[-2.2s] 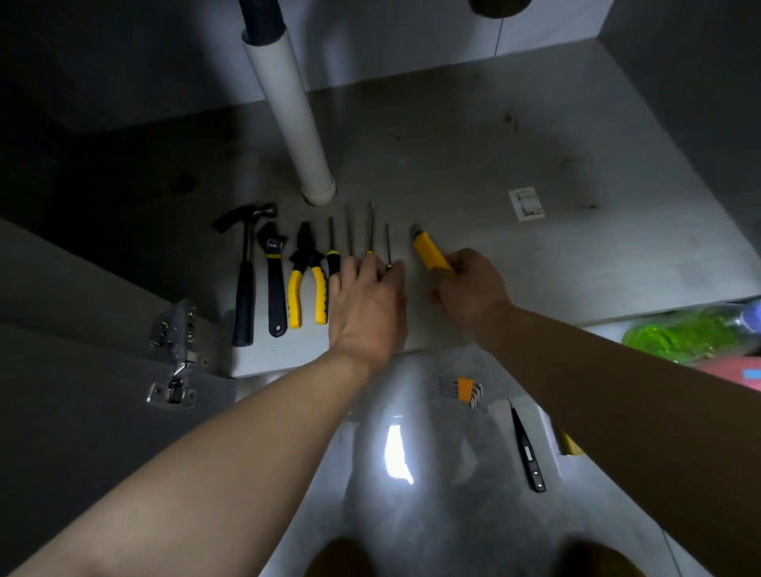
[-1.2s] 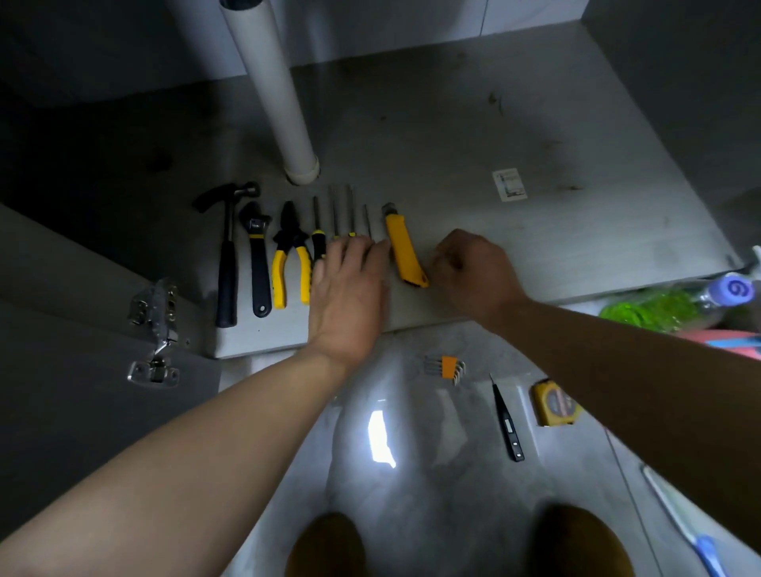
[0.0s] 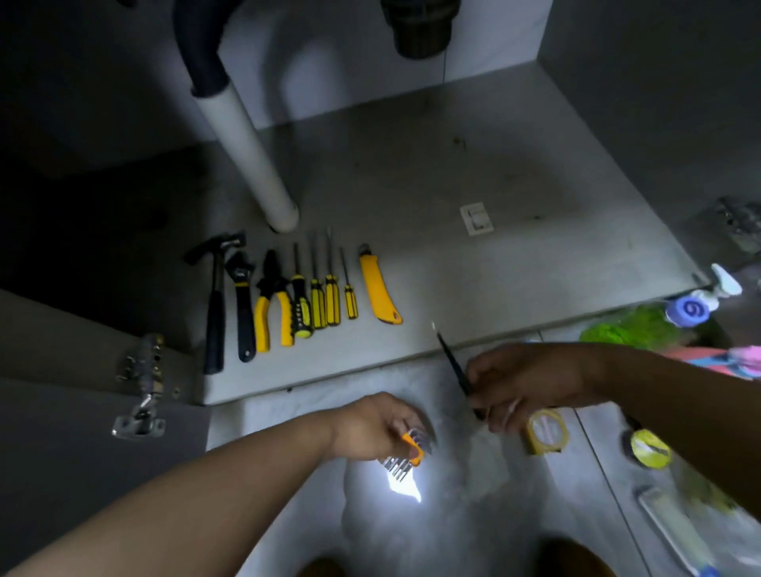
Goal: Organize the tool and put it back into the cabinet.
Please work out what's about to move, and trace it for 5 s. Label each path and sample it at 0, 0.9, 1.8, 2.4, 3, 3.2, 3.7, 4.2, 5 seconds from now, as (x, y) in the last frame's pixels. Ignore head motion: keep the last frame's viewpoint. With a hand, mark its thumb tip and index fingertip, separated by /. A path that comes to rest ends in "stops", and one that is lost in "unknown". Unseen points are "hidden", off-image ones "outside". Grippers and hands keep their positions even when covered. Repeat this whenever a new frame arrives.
hex key set in orange holder: (409, 450) (358, 281) (361, 232) stops
black voltage tester pen: (459, 371) (401, 298) (408, 290) stops
yellow tape measure: (546, 431) (546, 431) (546, 431) (551, 431) (515, 434) (484, 354) (401, 221) (414, 214) (404, 213)
left hand: (415, 449)/(421, 439) (346, 286)/(347, 269) (321, 279)/(336, 267) (507, 449)/(507, 434) (481, 446)/(475, 426) (500, 347)/(486, 343) (407, 227)/(395, 212) (417, 229)/(408, 202) (504, 385)/(534, 356)
right hand: (470, 400)/(477, 394) (391, 268)/(394, 267) (394, 223)/(389, 220) (566, 432)/(566, 397) (504, 455)/(515, 416) (473, 384)/(482, 332) (471, 274)/(468, 268) (506, 341)/(502, 349) (536, 401)/(548, 369)

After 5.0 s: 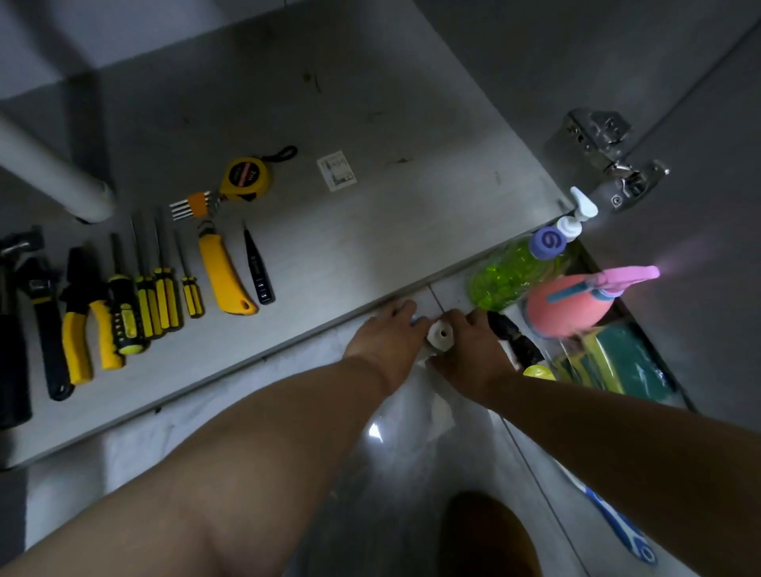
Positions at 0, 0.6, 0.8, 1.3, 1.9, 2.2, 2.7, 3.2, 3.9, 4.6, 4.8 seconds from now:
blue valve cartridge: hidden (344, 271) (283, 201) (279, 194) stops
white valve cartridge: (440, 335) (395, 391) (355, 361) (315, 245) (302, 251) (295, 254) stops
blue and white scrub brush: (601, 506) (601, 506) (601, 506) (601, 506) (601, 506) (601, 506) (584, 480) (514, 471) (387, 404) (217, 230) (220, 232)
yellow-labelled electrical tape roll: (539, 374) (539, 374) (539, 374) (539, 374) (539, 374) (539, 374) (539, 374) (539, 374) (453, 290) (354, 193) (359, 173)
left hand: (397, 351)/(424, 314) (358, 289)/(362, 252) (298, 214)/(294, 186) (264, 205)/(268, 193) (297, 263)/(318, 235) (475, 413)/(497, 387) (512, 488)/(523, 472) (512, 479)/(486, 456) (377, 400)/(397, 407) (212, 228)/(221, 208) (218, 231)/(221, 212)
right hand: (431, 360)/(440, 324) (388, 409)/(393, 385) (347, 385)/(348, 353) (323, 258)/(318, 235) (393, 322)/(390, 278) (576, 491)/(583, 481) (624, 552)/(625, 506) (522, 524)/(548, 525) (516, 415)/(522, 376) (340, 207)/(349, 178) (353, 192)/(355, 157)

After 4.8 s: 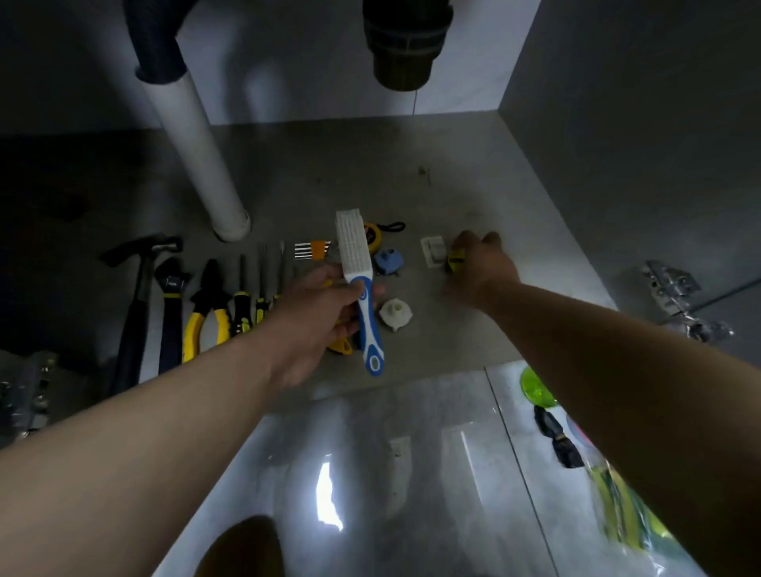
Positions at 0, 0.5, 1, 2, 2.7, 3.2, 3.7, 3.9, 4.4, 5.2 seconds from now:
blue and white scrub brush: (360, 285) (414, 281) (446, 276) (451, 293) (437, 281) (418, 278) stops
yellow-labelled electrical tape roll: (457, 259) (490, 263) (490, 263) (490, 263) (490, 263) (487, 263) (451, 244) stops
small black plastic part: (558, 437) (558, 437) (557, 435) (557, 433) (486, 310) (459, 312) (459, 312) (453, 307) (478, 323) (478, 323)
pink spray bottle: (624, 421) (624, 421) (624, 421) (624, 421) (624, 421) (624, 421) (624, 421) (624, 421) (624, 421) (669, 429)
left hand: (360, 285)/(367, 271) (420, 283)/(415, 279) (407, 267)/(398, 259) (501, 448)/(515, 449) (439, 344)/(453, 315) (426, 323)/(436, 305) (425, 327)/(434, 309) (424, 332)/(436, 311) (462, 364)/(487, 342) (640, 457)/(629, 379)
right hand: (450, 274)/(457, 247) (420, 295)/(425, 293) (442, 304)/(453, 300) (573, 497)/(554, 425) (490, 328)/(498, 312) (491, 290)/(490, 260) (461, 286)/(471, 262) (450, 321)/(465, 315) (575, 343)/(575, 347) (737, 415)/outside

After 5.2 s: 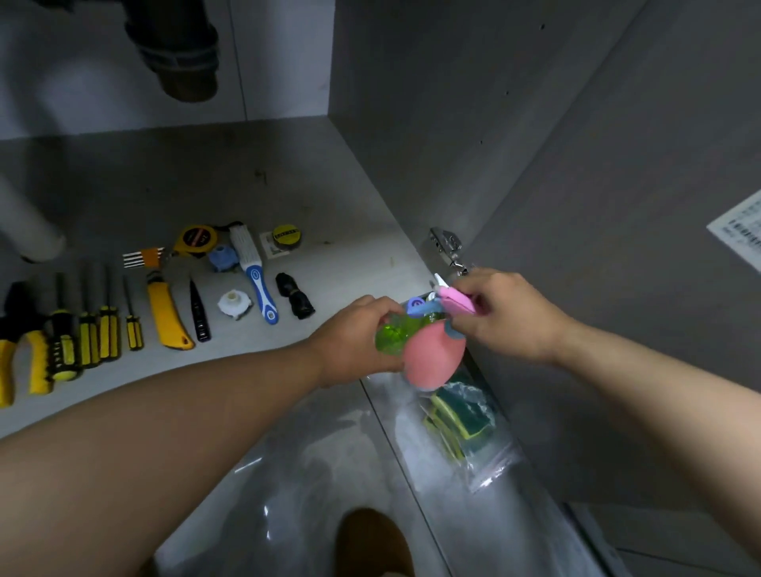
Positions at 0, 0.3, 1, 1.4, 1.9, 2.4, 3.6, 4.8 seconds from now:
pink spray bottle: (436, 344) (393, 319) (313, 273) (312, 262) (280, 259) (312, 245) (406, 224) (406, 224)
green soap pump bottle: (427, 297) (427, 297) (421, 324) (416, 252) (371, 197) (377, 197) stops
clear bottle with purple cap: (400, 327) (400, 327) (400, 327) (400, 327) (400, 327) (400, 327) (366, 330) (338, 205)
left hand: (412, 366)/(407, 314) (413, 352)/(399, 307) (337, 280)/(314, 247) (333, 269)/(309, 239) (298, 257)/(272, 234) (333, 264)/(301, 231) (319, 285)/(324, 274) (353, 235)/(323, 206)
right hand: (451, 319)/(461, 315) (431, 251)/(425, 268) (447, 300)/(436, 294) (441, 187)/(441, 161) (386, 160)/(391, 141) (312, 245)/(307, 215) (373, 282)/(393, 286) (408, 314)/(400, 310)

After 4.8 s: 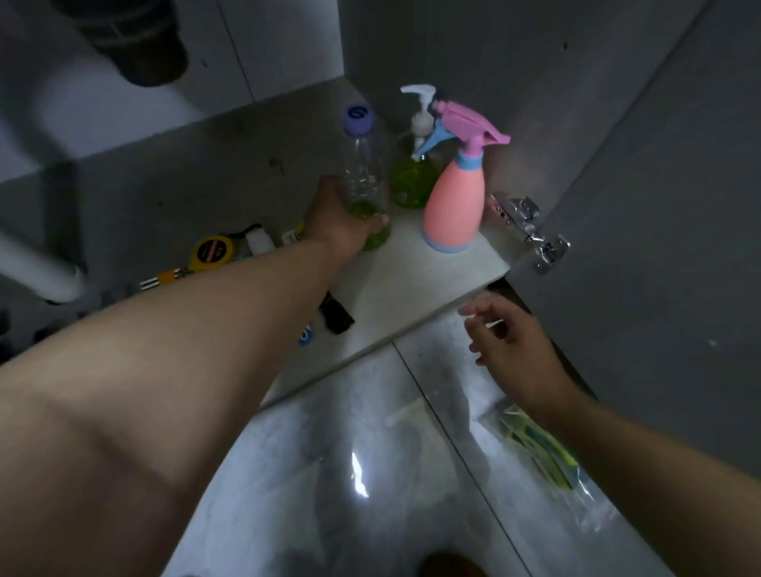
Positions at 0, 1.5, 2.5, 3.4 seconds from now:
clear bottle with purple cap: (364, 184) (365, 179) (365, 179) (347, 137)
plastic bag of sponges: (549, 458) (466, 416) (390, 250) (387, 225)
left hand: (389, 218)/(347, 188) (460, 411)/(433, 372) (402, 249)/(352, 228) (386, 213)/(344, 212)
right hand: (474, 316)/(461, 311) (493, 412)/(461, 395) (405, 253)/(452, 261) (350, 97)/(345, 53)

